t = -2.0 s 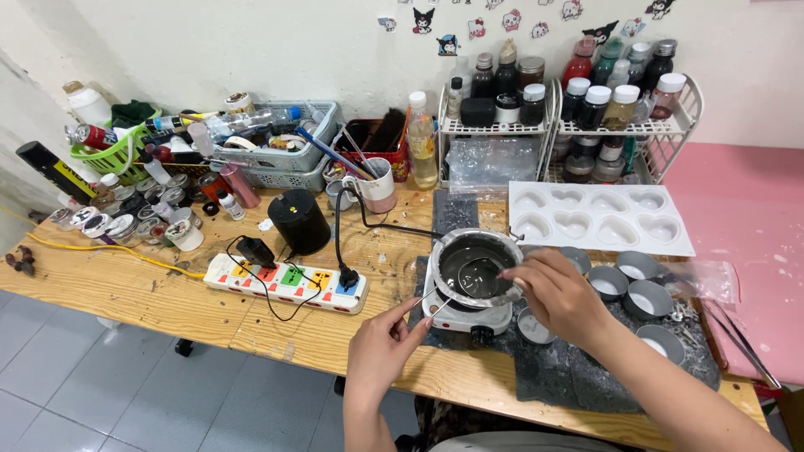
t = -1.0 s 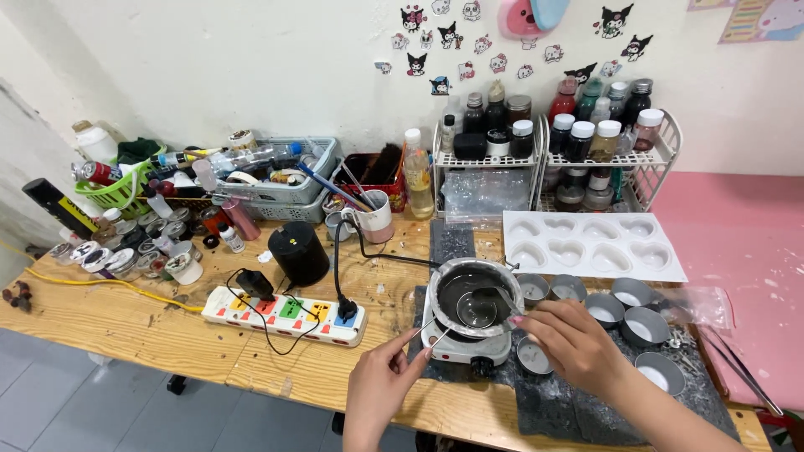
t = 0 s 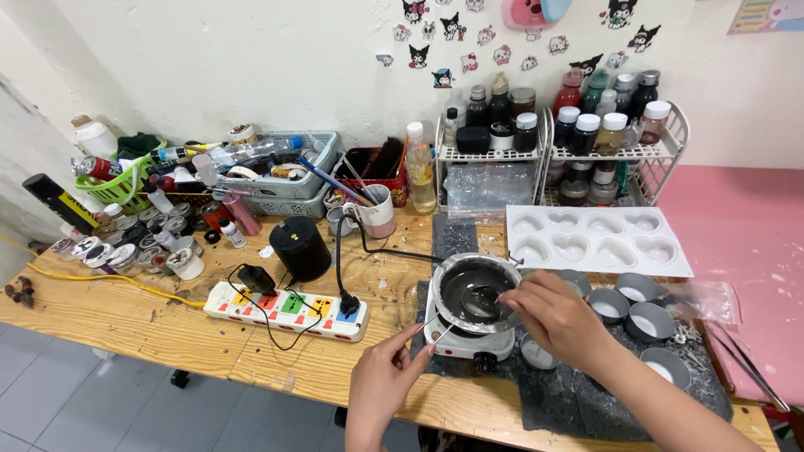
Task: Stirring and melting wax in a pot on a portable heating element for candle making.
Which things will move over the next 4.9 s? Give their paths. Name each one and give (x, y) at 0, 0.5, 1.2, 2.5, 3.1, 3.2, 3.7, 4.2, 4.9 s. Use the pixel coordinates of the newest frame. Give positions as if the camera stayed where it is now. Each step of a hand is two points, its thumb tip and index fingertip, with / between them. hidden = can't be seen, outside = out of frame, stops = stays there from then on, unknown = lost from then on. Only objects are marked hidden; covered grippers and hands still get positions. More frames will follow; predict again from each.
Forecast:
metal spoon: (492, 299) (510, 291) (505, 281) (517, 284) stops
small round metal cup: (481, 301) (472, 307) (467, 295) (462, 296) (460, 295) (457, 297) (480, 305) (487, 305) (499, 307)
long metal tweezers: (747, 367) (747, 367) (747, 367) (637, 318) (569, 310) (558, 308) (502, 301) (523, 311) (540, 316)
right hand: (509, 305)/(505, 295) (544, 266)/(527, 274) (525, 293)/(522, 282) (655, 332)/(648, 310) (490, 290)/(502, 274) (488, 288)/(501, 279) (524, 323)/(524, 306) (538, 329)/(543, 317) (552, 332)/(558, 325)

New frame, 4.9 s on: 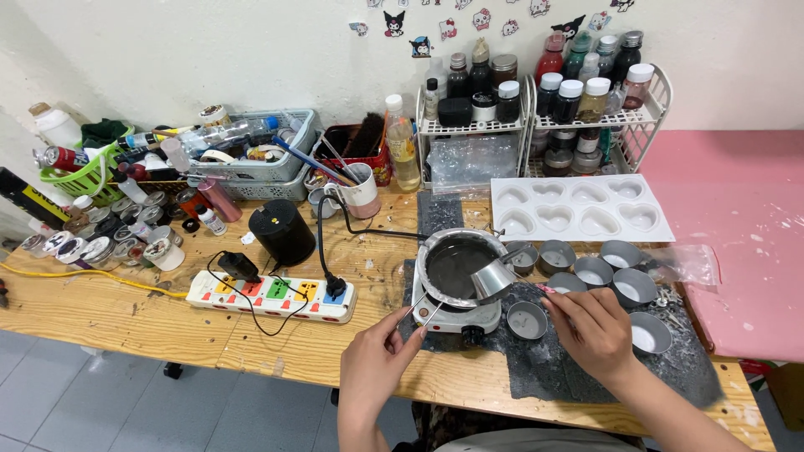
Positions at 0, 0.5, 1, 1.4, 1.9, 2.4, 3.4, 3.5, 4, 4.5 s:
small round metal cup: (492, 279) (495, 279) (496, 277) (496, 278) (494, 276) (491, 260) (578, 286) (571, 322) (563, 347) (563, 347)
long metal tweezers: (534, 285) (536, 286) (536, 285) (538, 285) (540, 285) (536, 252) (633, 273) (619, 305) (597, 313) (555, 300)
right hand: (547, 301)/(553, 293) (549, 300)/(555, 293) (551, 299)/(556, 291) (551, 301)/(557, 292) (551, 297)/(558, 289) (536, 263)/(541, 253) (632, 278)/(636, 275) (621, 306)/(626, 301) (601, 325)/(603, 312) (559, 306)/(561, 296)

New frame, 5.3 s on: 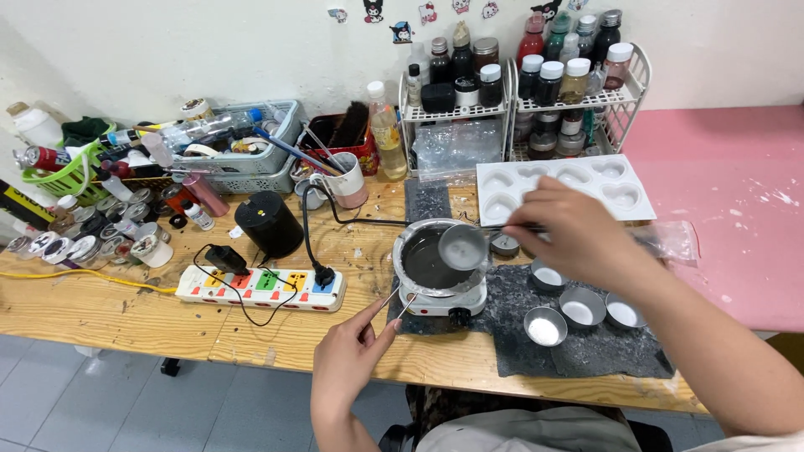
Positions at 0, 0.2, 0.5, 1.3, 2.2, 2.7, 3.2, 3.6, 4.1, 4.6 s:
metal spoon: (487, 240) (487, 240) (487, 240) (487, 240) (473, 241) (453, 225) (446, 213) (457, 227) (450, 227) (449, 210)
small round metal cup: (462, 247) (444, 253) (430, 257) (430, 257) (430, 257) (416, 266) (421, 257) (427, 269) (433, 268) (429, 256)
long metal tweezers: (505, 227) (469, 232) (493, 229) (727, 295) (683, 280) stops
right hand: (508, 235)/(515, 230) (471, 239)/(480, 235) (491, 238)/(502, 226) (718, 299)/(733, 298) (490, 235)/(480, 231) (495, 205)/(488, 205) (491, 217)/(484, 209) (472, 227)/(468, 224) (495, 206)/(487, 207) (493, 215)/(486, 207)

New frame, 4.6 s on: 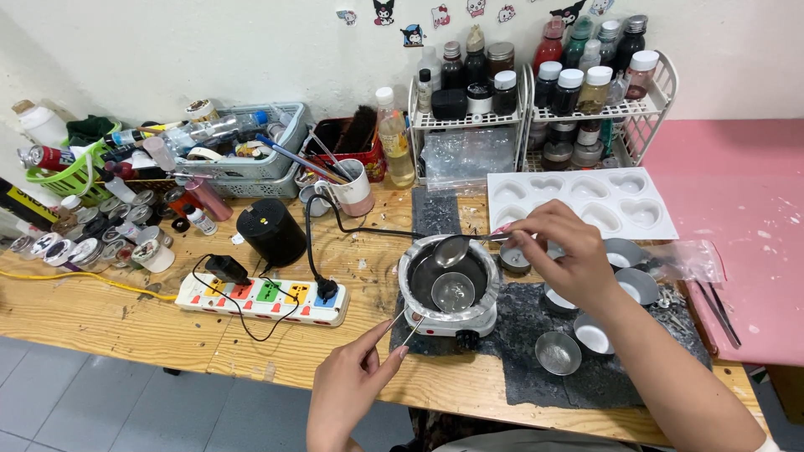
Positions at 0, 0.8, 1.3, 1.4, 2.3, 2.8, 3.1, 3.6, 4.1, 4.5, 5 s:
metal spoon: (475, 240) (469, 248) (472, 247) (474, 251) (476, 236) (463, 253) (476, 241) (474, 248) stops
right hand: (516, 238)/(508, 229) (520, 219)/(508, 217) (498, 245)/(490, 236) (493, 245)/(486, 240) (512, 233)/(504, 224) (509, 223)/(498, 225) (532, 209)/(518, 210) (492, 246)/(486, 238) (525, 213)/(514, 213) (497, 249)/(489, 238) (517, 217)/(506, 217)

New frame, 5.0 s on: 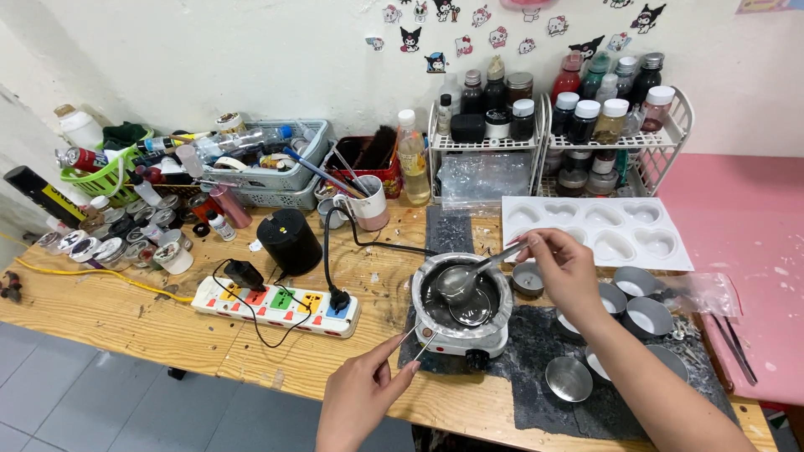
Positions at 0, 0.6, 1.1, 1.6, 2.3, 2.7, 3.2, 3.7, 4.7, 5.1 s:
metal spoon: (484, 266) (482, 270) (468, 288) (475, 303) (456, 286) (478, 310) (495, 273) (494, 268) (484, 263) (477, 261)
small round metal cup: (470, 308) (468, 304) (474, 303) (465, 287) (463, 310) (470, 286) (453, 299) (468, 311) (475, 307) (484, 301)
left hand: (414, 368)/(404, 334) (418, 368)/(405, 339) (422, 366)/(407, 342) (456, 397)/(457, 363) (500, 401)/(501, 367) (515, 396)/(511, 359) (513, 385)/(523, 376) (500, 372)/(524, 386) (504, 377)/(523, 391) (503, 378)/(521, 393)
right hand: (531, 240)/(520, 239) (498, 272)/(495, 264) (479, 276)/(469, 275) (499, 313)/(494, 302) (474, 277)/(463, 274) (500, 314)/(491, 303) (506, 259)/(503, 258) (523, 255)/(513, 253) (497, 241)/(489, 247) (515, 226)/(502, 234)

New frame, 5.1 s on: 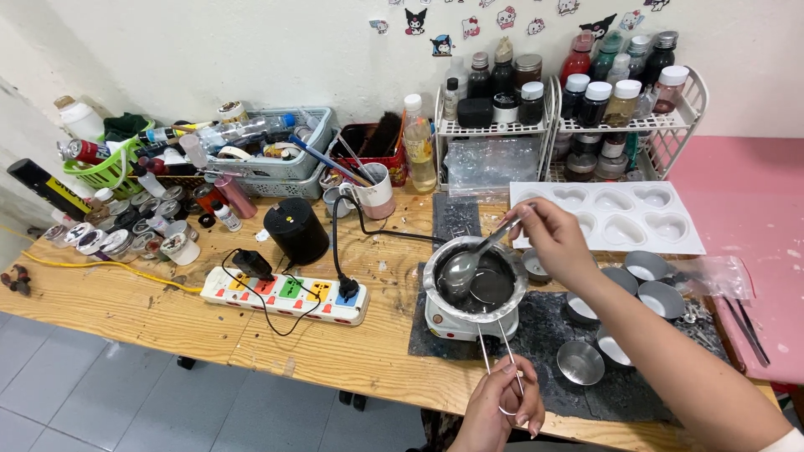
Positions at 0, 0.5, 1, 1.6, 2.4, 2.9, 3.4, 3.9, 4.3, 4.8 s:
metal spoon: (482, 247) (492, 251) (480, 250) (503, 273) (507, 249) (502, 251) (509, 240) (501, 248) (484, 251) (501, 245)
small round metal cup: (490, 288) (480, 282) (487, 289) (481, 281) (473, 292) (478, 291) (476, 289) (476, 289) (485, 290) (481, 286)
right hand: (521, 211)/(508, 219) (511, 247)/(505, 242) (516, 217)/(502, 225) (517, 266)/(510, 258) (543, 239)/(535, 236) (525, 231)/(513, 236) (561, 221)/(546, 225) (519, 238)/(510, 241) (522, 221)/(507, 230) (526, 248)/(516, 240)

